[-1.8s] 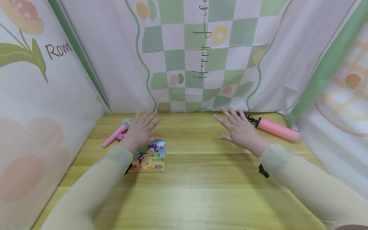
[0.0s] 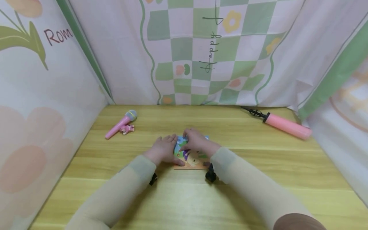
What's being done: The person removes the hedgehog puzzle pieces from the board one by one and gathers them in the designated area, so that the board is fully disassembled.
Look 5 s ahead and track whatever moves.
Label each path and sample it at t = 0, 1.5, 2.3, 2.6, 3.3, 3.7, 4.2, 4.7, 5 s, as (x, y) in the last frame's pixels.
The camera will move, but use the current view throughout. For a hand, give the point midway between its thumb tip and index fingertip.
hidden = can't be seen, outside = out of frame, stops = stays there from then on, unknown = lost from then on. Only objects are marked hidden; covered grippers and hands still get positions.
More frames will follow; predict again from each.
blue and green sky puzzle piece: (182, 142) (182, 140) (218, 131) (231, 138) stops
right hand: (189, 144) (190, 138) (224, 126) (236, 133) (204, 136) (194, 145) stops

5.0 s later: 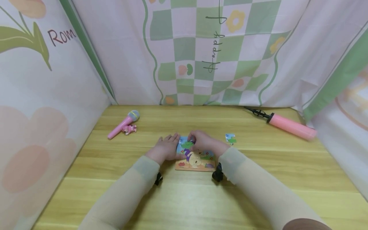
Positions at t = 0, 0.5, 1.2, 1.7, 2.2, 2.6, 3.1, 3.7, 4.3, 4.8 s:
purple and green puzzle piece: (191, 143) (192, 143) (195, 142) (195, 142) (198, 139) (219, 128) (254, 139) stops
right hand: (196, 146) (197, 144) (201, 140) (202, 139) (205, 135) (225, 126) (260, 134) (245, 128) (207, 146) (207, 148)

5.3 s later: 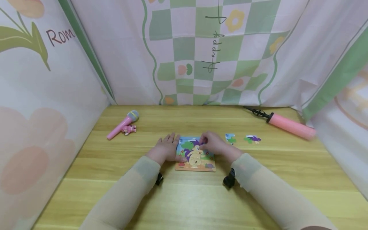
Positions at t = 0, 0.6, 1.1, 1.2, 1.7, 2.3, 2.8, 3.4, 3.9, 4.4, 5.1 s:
purple and blue butterfly puzzle piece: (204, 142) (204, 140) (249, 126) (258, 127) (271, 140) (275, 143) stops
purple spikes and flower puzzle piece: (186, 153) (186, 153) (186, 153) (186, 153) (186, 153) (186, 153) (186, 153) (186, 153) (187, 154) (187, 154) (199, 141)
right hand: (207, 146) (209, 139) (252, 129) (261, 131) (275, 144) (254, 132) (204, 148) (194, 153) (195, 150) (196, 149) (210, 137)

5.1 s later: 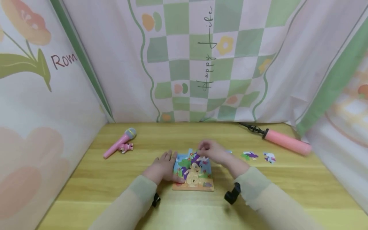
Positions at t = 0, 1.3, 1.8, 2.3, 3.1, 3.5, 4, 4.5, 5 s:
purple spikes and flower puzzle piece: (195, 157) (233, 174) stops
beige hedgehog body puzzle piece: (194, 171) (194, 171) (194, 171) (193, 171) (194, 168) (204, 157) (244, 159) (256, 172) (257, 173)
right hand: (206, 153) (234, 163) (202, 169) (202, 171) (203, 164) (216, 152) (254, 155) (266, 168) (261, 163)

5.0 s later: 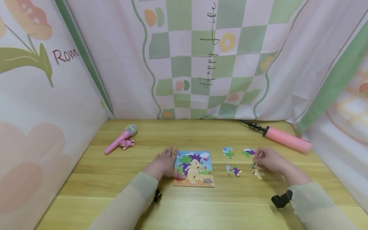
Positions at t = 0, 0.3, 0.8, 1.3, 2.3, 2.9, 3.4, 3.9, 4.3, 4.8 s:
beige and light blue puzzle piece: (205, 168) (205, 168) (205, 168) (205, 168) (203, 166) (204, 164) (223, 152) (278, 164) (280, 174) (279, 173)
right hand: (261, 160) (239, 155) (207, 167) (206, 168) (209, 166) (211, 165) (231, 151) (284, 160) (288, 169) (270, 153)

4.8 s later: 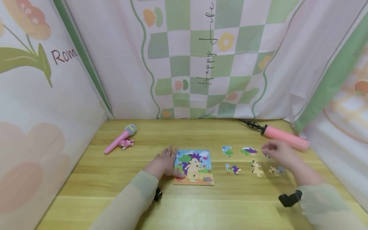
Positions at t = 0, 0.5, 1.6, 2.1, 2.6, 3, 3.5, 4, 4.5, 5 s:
orange puzzle piece with red apple: (181, 180) (181, 180) (180, 177) (181, 176) (183, 177) (210, 162) (235, 181) (238, 186) stops
right hand: (268, 151) (206, 164) (191, 176) (193, 170) (196, 171) (221, 159) (244, 174) (247, 182) (247, 182) (234, 172)

